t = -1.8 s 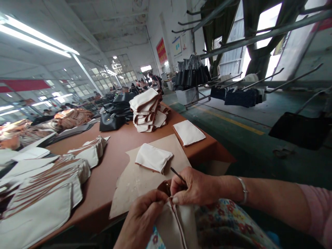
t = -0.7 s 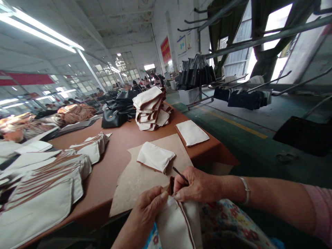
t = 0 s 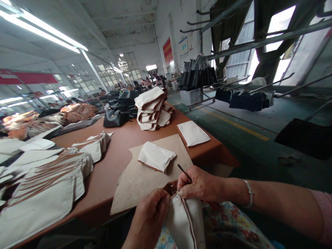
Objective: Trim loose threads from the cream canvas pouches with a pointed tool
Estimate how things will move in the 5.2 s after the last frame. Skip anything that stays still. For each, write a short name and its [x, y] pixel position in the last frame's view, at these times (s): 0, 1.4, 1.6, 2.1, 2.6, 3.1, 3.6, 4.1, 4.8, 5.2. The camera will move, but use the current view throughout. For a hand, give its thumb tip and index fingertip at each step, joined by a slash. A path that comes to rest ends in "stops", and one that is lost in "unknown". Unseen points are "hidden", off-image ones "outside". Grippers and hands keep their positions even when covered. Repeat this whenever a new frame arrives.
cream canvas pouch with brown trim: [184, 221] [189, 235] [189, 238] [188, 232] [189, 227] [187, 229] [186, 227] [189, 230] [190, 235] [184, 236]
red-handled pointed tool: [188, 176] hidden hidden [202, 187] [191, 185] [187, 183] [189, 182] [189, 183] [190, 187] [189, 186]
left hand: [171, 196]/[169, 210] [183, 208]/[181, 217] [184, 211]/[180, 218] [184, 207]/[178, 217] unknown
right hand: [180, 196]/[181, 197] [197, 221]/[188, 218] [199, 223]/[187, 219] [192, 199]/[186, 204] [184, 209]/[189, 210] [180, 205]/[181, 208] [181, 202]/[184, 208] [183, 207]/[181, 209] [183, 214]/[183, 215] [180, 205]/[179, 207]

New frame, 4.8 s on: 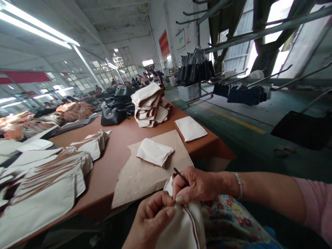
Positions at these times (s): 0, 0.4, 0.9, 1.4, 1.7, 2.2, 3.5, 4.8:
cream canvas pouch with brown trim: [184, 223] [179, 224] [182, 221] [176, 216] [177, 217] [182, 211] [175, 204] [166, 205]
red-handled pointed tool: [185, 180] [184, 179] [183, 180] [188, 173] [188, 177] [184, 169] [181, 178] [178, 165]
left hand: [175, 208]/[171, 211] [173, 198]/[166, 211] [172, 199]/[169, 206] [155, 184]/[169, 205] [158, 186]/[170, 201] [171, 200]/[172, 207] [168, 188]/[168, 185] [157, 185]/[158, 195]
right hand: [178, 204]/[178, 206] [175, 197]/[174, 199] [174, 199]/[178, 199] [177, 180]/[172, 182] [177, 190]/[174, 187] [172, 190]/[177, 191] [170, 196]/[172, 196] [167, 185]/[169, 180]

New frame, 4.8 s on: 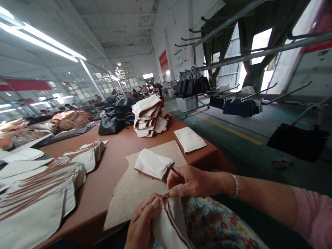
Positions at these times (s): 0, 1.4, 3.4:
cream canvas pouch with brown trim: [170, 222] [178, 213] [192, 203]
left hand: [161, 199]/[162, 211] [173, 195]/[172, 204] unknown
right hand: [171, 198]/[173, 193] [183, 193]/[182, 191] [185, 187]/[189, 186]

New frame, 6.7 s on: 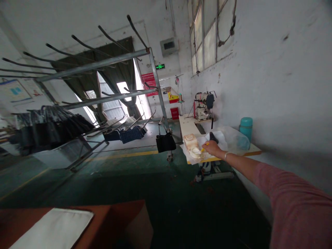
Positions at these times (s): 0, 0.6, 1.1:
yellow-handled brush: [205, 144] [204, 155] hidden
right hand: [200, 148]/[201, 146] [201, 156]/[201, 153] unknown

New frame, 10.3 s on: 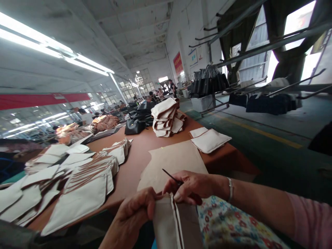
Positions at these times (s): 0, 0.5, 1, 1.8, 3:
cream canvas pouch with brown trim: [175, 223] [177, 227] [185, 215] [192, 220] [201, 213]
red-handled pointed tool: [178, 182] [181, 190] [191, 181] [189, 209] [197, 175]
left hand: [156, 208]/[147, 220] [168, 197]/[166, 210] [178, 194]/[178, 199] [192, 199]/[188, 206] [191, 194]/[188, 201]
right hand: [177, 203]/[166, 196] [178, 202]/[176, 201] [184, 192]/[185, 195] [191, 208]/[192, 207] [190, 188]/[191, 191]

